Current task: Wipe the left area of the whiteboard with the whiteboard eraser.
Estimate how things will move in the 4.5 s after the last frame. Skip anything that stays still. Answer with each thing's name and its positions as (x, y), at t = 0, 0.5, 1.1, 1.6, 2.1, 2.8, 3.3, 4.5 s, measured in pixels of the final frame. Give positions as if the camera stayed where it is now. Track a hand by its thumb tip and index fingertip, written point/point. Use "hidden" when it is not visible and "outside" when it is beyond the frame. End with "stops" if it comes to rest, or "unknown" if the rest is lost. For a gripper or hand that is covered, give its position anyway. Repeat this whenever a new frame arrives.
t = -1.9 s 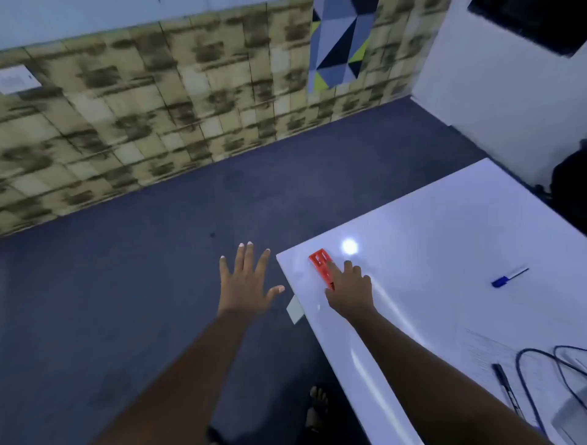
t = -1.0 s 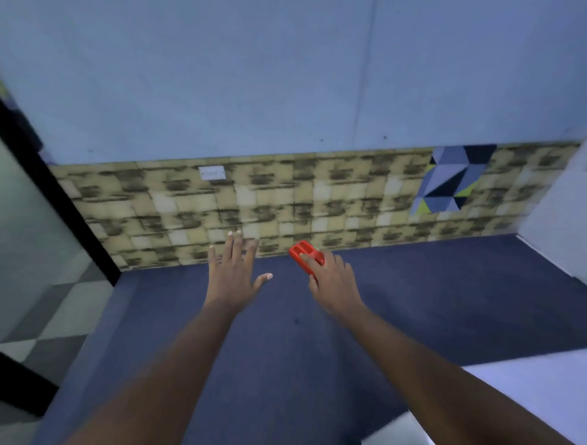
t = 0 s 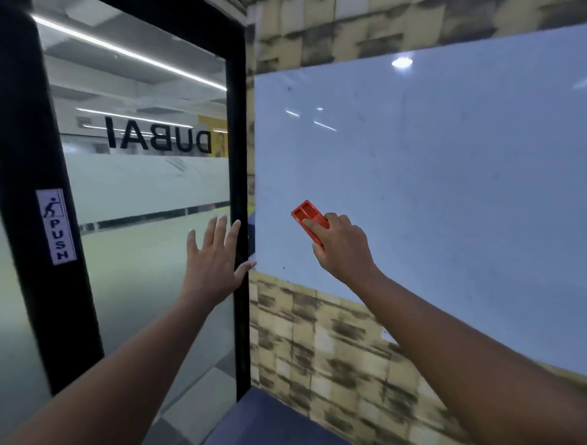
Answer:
red whiteboard eraser: (313, 224) (259, 180) (265, 142) (260, 121) (266, 98) (262, 94) (274, 89) (260, 122)
left hand: (247, 255)/(228, 223) (214, 197)/(202, 177) (238, 165)/(229, 153) (249, 136)/(244, 125) (254, 114)/(253, 103) (253, 114)/(254, 105) (253, 117)/(254, 108) (257, 129)/(254, 118)
right hand: (321, 248)/(309, 224) (268, 197)/(258, 179) (273, 155)/(271, 140) (265, 128)/(263, 118) (270, 105)/(269, 97) (265, 101)/(265, 91) (272, 96)/(275, 86) (260, 130)/(261, 121)

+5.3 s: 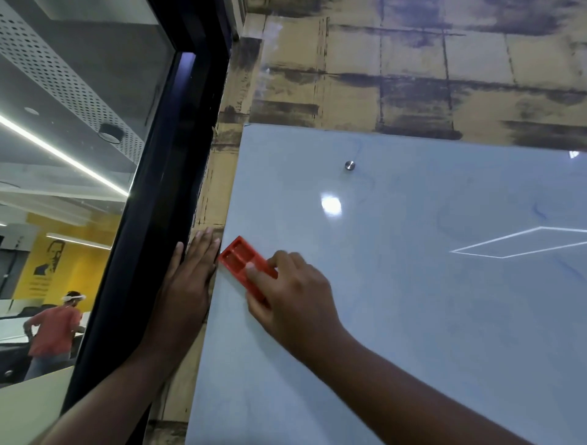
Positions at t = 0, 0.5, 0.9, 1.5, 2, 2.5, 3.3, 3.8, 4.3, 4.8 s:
red whiteboard eraser: (252, 271) (348, 228) (251, 300) (358, 254) (236, 364) (351, 314) (313, 357) (249, 399) (331, 382) outside
left hand: (221, 274)/(214, 239) (208, 276)/(211, 245) (205, 289)/(209, 255) (205, 286)/(208, 255) (204, 286)/(208, 254) (201, 310)/(205, 277) (196, 333)/(200, 298) (195, 335)/(199, 300) (195, 334)/(199, 301) (191, 353)/(196, 319)
right hand: (252, 291)/(256, 267) (346, 244)/(361, 209) (254, 327)/(263, 283) (348, 272)/(369, 235) (242, 389)/(251, 341) (340, 333)/(366, 295) (310, 381)/(332, 336) (250, 435)/(269, 383) (324, 411)/(349, 362) outside/(244, 430)

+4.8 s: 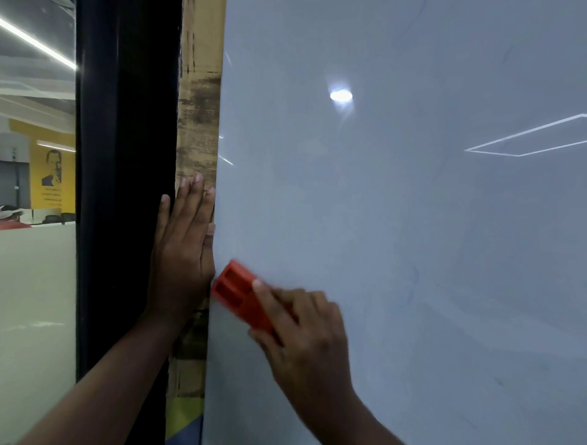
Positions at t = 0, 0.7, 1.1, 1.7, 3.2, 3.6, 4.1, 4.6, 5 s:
red whiteboard eraser: (251, 299) (366, 293) (259, 362) (346, 354) (260, 444) outside outside (274, 433) outside
left hand: (203, 221)/(202, 188) (201, 259)/(201, 226) (200, 276)/(200, 242) (200, 314)/(197, 280) (198, 367)/(196, 328) (198, 397)/(196, 355) (196, 426)/(197, 385) outside/(194, 411) outside/(195, 425)
right hand: (254, 327)/(265, 283) (349, 312)/(379, 277) (264, 388)/(269, 345) (343, 378)/(365, 340) outside/(269, 429) outside/(355, 440) outside outside/(287, 413) outside

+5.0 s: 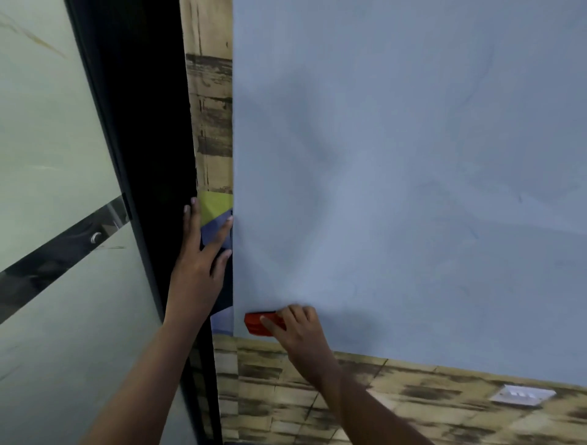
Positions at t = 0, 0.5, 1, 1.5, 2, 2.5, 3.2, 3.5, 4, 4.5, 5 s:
red whiteboard eraser: (269, 324) (292, 271) (267, 349) (315, 279) (277, 335) (343, 326) (354, 344) (375, 336) (345, 321) (399, 323) (320, 313)
left hand: (226, 250)/(225, 214) (241, 270)/(230, 230) (240, 269)/(235, 233) (240, 267)/(233, 236) (262, 300)/(267, 262) (267, 308)/(269, 264) (269, 310)/(270, 263) (272, 313)/(268, 264) (275, 314)/(271, 268) (289, 269)/(281, 239) (298, 258)/(282, 226)
right hand: (284, 332)/(266, 317) (293, 293)/(299, 265) (276, 350)/(268, 342) (314, 297)/(331, 275) (287, 340)/(280, 327) (332, 339)/(353, 331) (361, 344)/(354, 350) (384, 334)/(369, 341) (351, 322)/(342, 330) (401, 320)/(414, 327) (312, 328)/(329, 301)

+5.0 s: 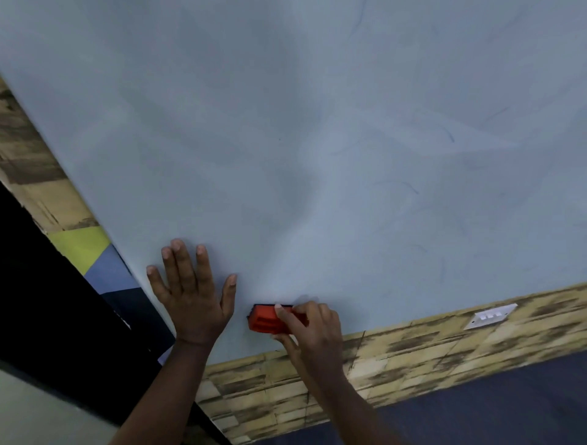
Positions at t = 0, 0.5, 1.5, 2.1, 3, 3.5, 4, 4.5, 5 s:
red whiteboard eraser: (277, 318) (410, 265) (400, 258) (260, 298) (296, 191) (446, 155) (276, 164) (361, 130) (494, 60)
left hand: (229, 270)/(191, 243) (230, 273)/(192, 246) (228, 276)/(197, 250) (205, 193)/(170, 153) (211, 178)/(167, 129) (211, 181)/(170, 133) (208, 184)/(166, 135) (214, 187)/(173, 134) (163, 50)/outside
right hand: (274, 336)/(283, 302) (412, 261)/(433, 252) (402, 257)/(423, 246) (252, 307)/(262, 267) (281, 205)/(324, 163) (450, 154)/(495, 133) (270, 177)/(301, 129) (358, 145)/(402, 93) (492, 53)/(564, 10)

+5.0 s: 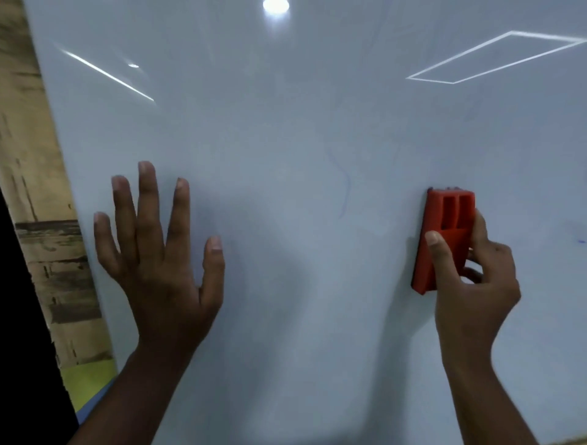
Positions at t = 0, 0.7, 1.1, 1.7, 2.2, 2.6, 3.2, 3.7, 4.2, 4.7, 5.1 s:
red whiteboard eraser: (445, 239) (360, 202) (455, 171) (216, 206) (451, 176) (358, 80) (389, 3) outside outside outside outside
left hand: (205, 236)/(169, 185) (209, 230)/(169, 179) (211, 232)/(171, 183) (216, 265)/(177, 212) (210, 199)/(189, 155) (189, 18)/outside (183, 28)/outside (203, 37)/outside (199, 42)/outside outside outside
right hand: (441, 236)/(485, 212) (358, 213)/(396, 173) (435, 163)/(481, 135) (204, 230)/(239, 174) (445, 183)/(490, 148) (347, 99)/(364, 48) (383, 22)/outside outside (252, 19)/outside outside outside

